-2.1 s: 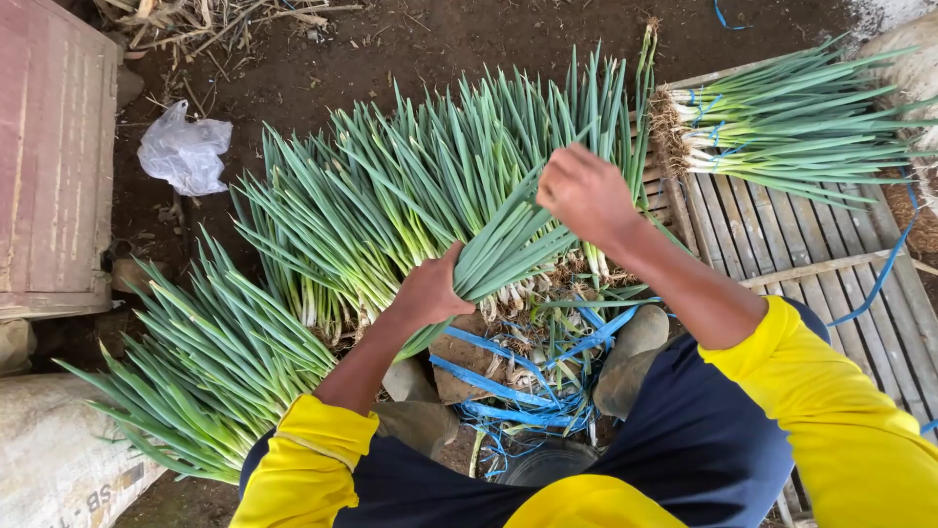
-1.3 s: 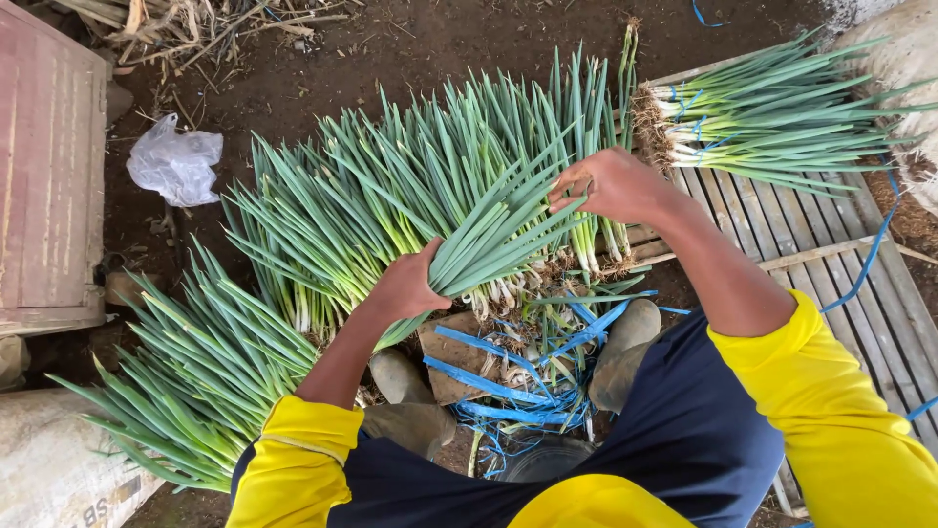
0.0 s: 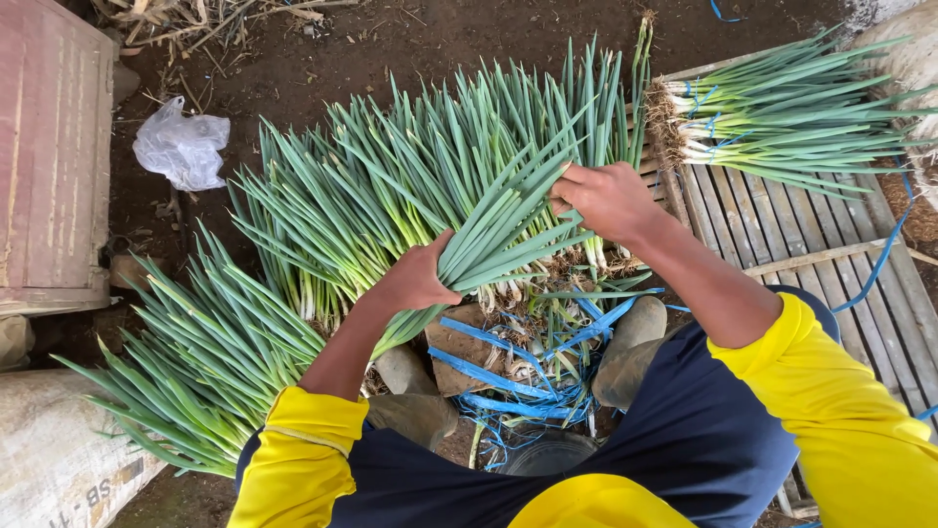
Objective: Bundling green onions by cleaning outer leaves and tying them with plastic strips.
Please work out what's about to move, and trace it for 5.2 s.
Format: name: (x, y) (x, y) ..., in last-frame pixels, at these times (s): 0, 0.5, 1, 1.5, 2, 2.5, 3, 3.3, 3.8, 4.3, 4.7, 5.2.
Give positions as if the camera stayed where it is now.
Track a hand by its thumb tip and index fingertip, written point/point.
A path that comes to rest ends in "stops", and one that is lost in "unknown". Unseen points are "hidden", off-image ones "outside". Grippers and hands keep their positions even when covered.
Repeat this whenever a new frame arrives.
tied bunch of green onions: (471, 255) (470, 249) (467, 258) (470, 262) (474, 262) (468, 260) (475, 263) (474, 266) (471, 263) (474, 266) (475, 259) (433, 224)
left hand: (458, 304)/(449, 240) (464, 299)/(451, 234) (448, 305)/(443, 239) (452, 308)/(449, 242) (456, 311)/(451, 247) (451, 309)/(448, 237) (455, 309)/(453, 247) (456, 313)/(452, 249) (452, 311)/(452, 241) (456, 312)/(456, 243) (464, 313)/(474, 247) (438, 271)/(407, 239)
right hand: (565, 195)/(561, 198) (556, 180)/(567, 183) (598, 168)/(598, 163) (575, 201)/(576, 195) (566, 192)/(573, 196) (605, 146)/(600, 140) (602, 180)/(597, 176) (591, 168)/(600, 175) (616, 144)/(621, 141) (603, 161)/(603, 156) (643, 114)/(632, 127) (477, 357)/(477, 315)

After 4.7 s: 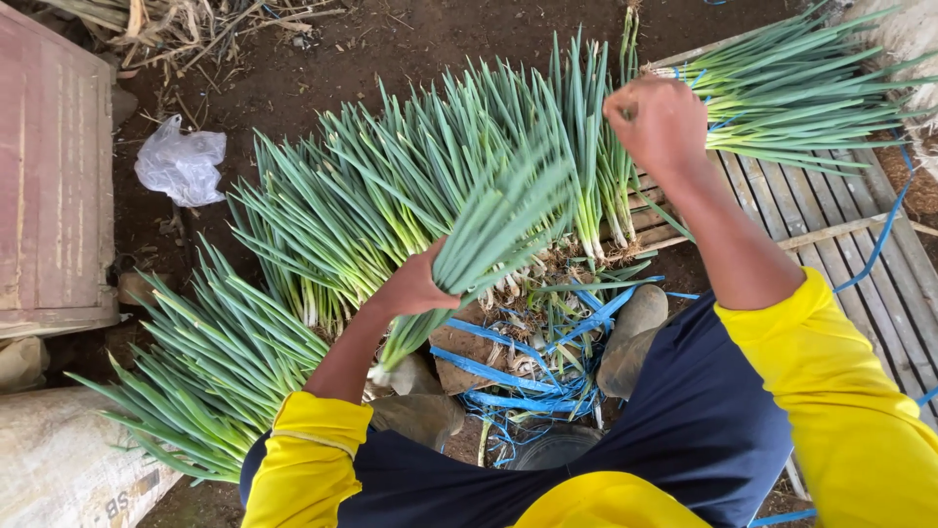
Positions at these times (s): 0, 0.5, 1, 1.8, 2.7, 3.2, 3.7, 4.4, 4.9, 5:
tied bunch of green onions: (466, 257) (421, 226) (439, 212) (476, 207) (466, 199) (622, 132) (841, 153) (788, 152) (785, 132) (783, 131)
left hand: (459, 310)/(466, 245) (430, 271)/(399, 241) (473, 250)/(413, 234) (431, 226)/(432, 235) (488, 255)/(468, 236) (547, 197)/(525, 173) (506, 211)/(509, 216) (484, 225)/(489, 232) stops
right hand: (622, 103)/(612, 117) (471, 353)/(470, 312) (471, 316)/(491, 268) (483, 265)/(504, 260) (492, 247)/(490, 238) (569, 200)/(586, 173) (764, 145)/(782, 166) (740, 136)/(735, 169) (725, 124)/(750, 166) (723, 125)/(750, 164)

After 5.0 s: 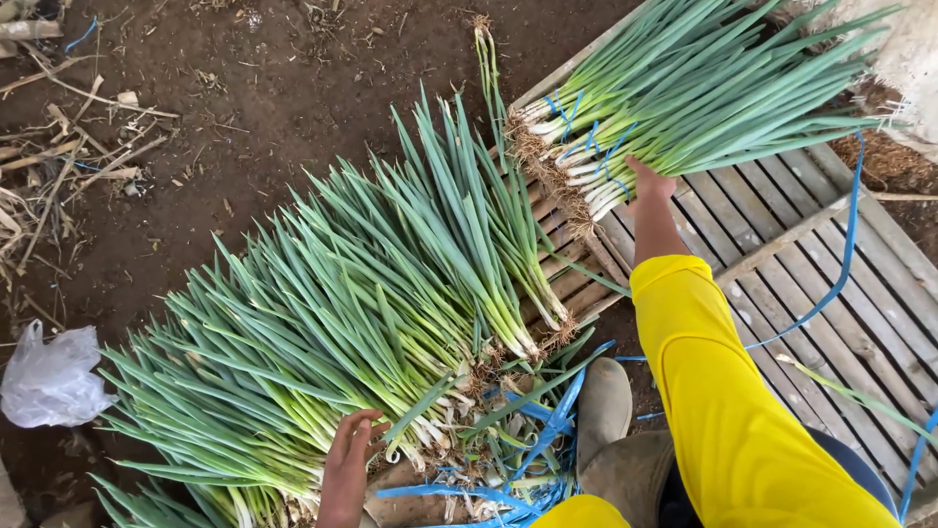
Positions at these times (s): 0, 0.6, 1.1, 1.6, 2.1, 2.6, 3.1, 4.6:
tied bunch of green onions: (698, 142) (700, 146) (696, 170) stops
left hand: (367, 423)/(382, 419) (363, 428)/(380, 424) (311, 489)/(334, 466) outside outside outside outside outside
right hand: (626, 156)/(673, 184) (639, 154)/(648, 174) (659, 184)/(688, 190) (451, 410)/(460, 405) (444, 486)/(444, 463) outside outside outside

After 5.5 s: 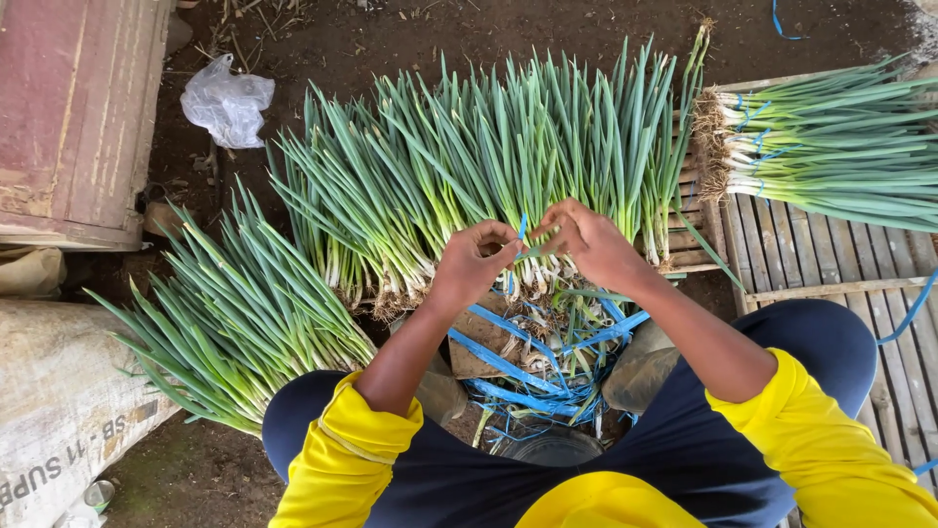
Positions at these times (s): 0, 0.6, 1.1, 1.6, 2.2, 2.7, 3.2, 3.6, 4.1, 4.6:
blue plastic strip: (519, 246) (519, 242) (527, 252) (532, 249) (557, 236) (585, 219) (626, 199) (646, 204) (636, 203) (545, 246)
left hand: (515, 247)/(518, 244) (518, 251)/(513, 233) (524, 255)/(516, 231) (526, 258)/(515, 231) (533, 267)/(531, 251) (532, 280)/(537, 270) (534, 284)/(536, 276) (530, 289)/(532, 284) (519, 294)/(522, 291) (545, 269)/(547, 255)
right hand: (566, 224)/(546, 245) (577, 234)/(578, 257) (570, 234)/(558, 246) (532, 248)/(525, 248) (577, 198)/(569, 204) (638, 152)/(626, 157) (717, 115)/(702, 121) (771, 105)/(755, 114) (752, 100)/(741, 113) (541, 226)/(542, 238)

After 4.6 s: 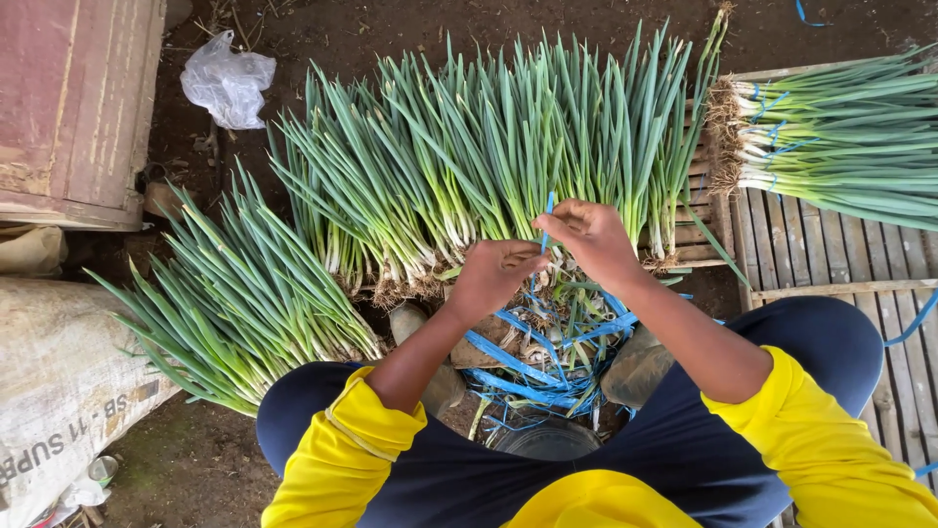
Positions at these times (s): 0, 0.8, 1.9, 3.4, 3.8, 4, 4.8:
blue plastic strip: (545, 239) (522, 226) (494, 232) (533, 244) (461, 247) (420, 217) (288, 160)
left hand: (544, 262)/(546, 248) (520, 228)/(522, 225) (472, 197)/(476, 201) (332, 180)/(316, 163) (463, 253)/(470, 233) (411, 217)/(423, 229) (286, 177)/(307, 197)
right hand: (540, 218)/(542, 231) (525, 248)/(528, 240) (524, 285)/(524, 280) (553, 256)/(555, 250) (465, 250)/(467, 246) (430, 214)/(434, 208) (406, 266)/(413, 238)

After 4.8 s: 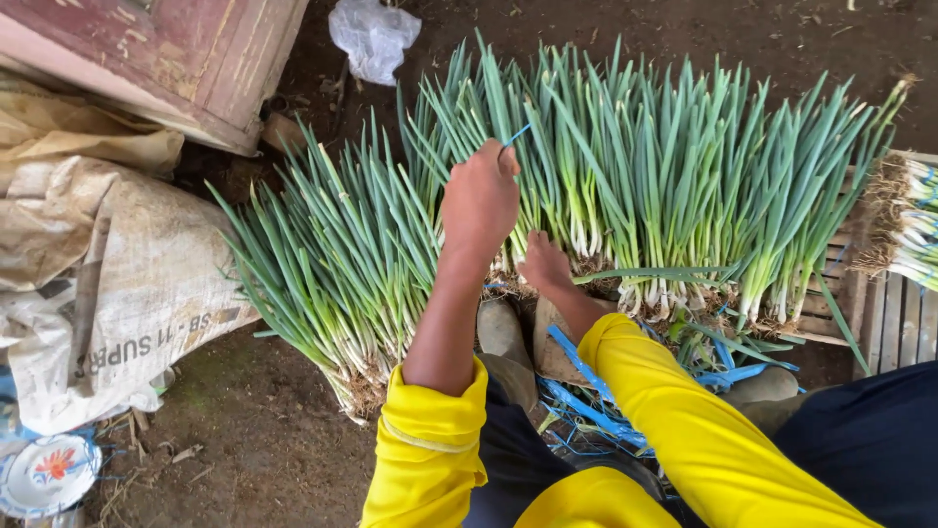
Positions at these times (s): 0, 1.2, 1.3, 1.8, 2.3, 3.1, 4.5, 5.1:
blue plastic strip: (514, 136) (522, 136) (522, 136) (520, 135) (526, 130) (566, 175) (696, 236) (688, 241)
handful of loose green onions: (545, 169) (546, 139) (553, 142) (554, 174) (554, 174) hidden hidden hidden
single green onion: hidden hidden hidden hidden (522, 228) (614, 177) (740, 198) (732, 221)
left hand: (507, 153)/(516, 178) (517, 147)/(524, 175) (514, 148)/(523, 176) (516, 147)/(521, 172) (527, 146)/(526, 170) (580, 181)/(584, 214) (729, 250)/(719, 240) (731, 256)/(725, 264)
right hand: (516, 263)/(531, 238) (528, 210)/(546, 205) (538, 206)/(550, 204) (517, 242)/(526, 223) (502, 244)/(509, 236) (699, 280)/(660, 267) (728, 289)/(729, 270) (730, 283)/(732, 273)

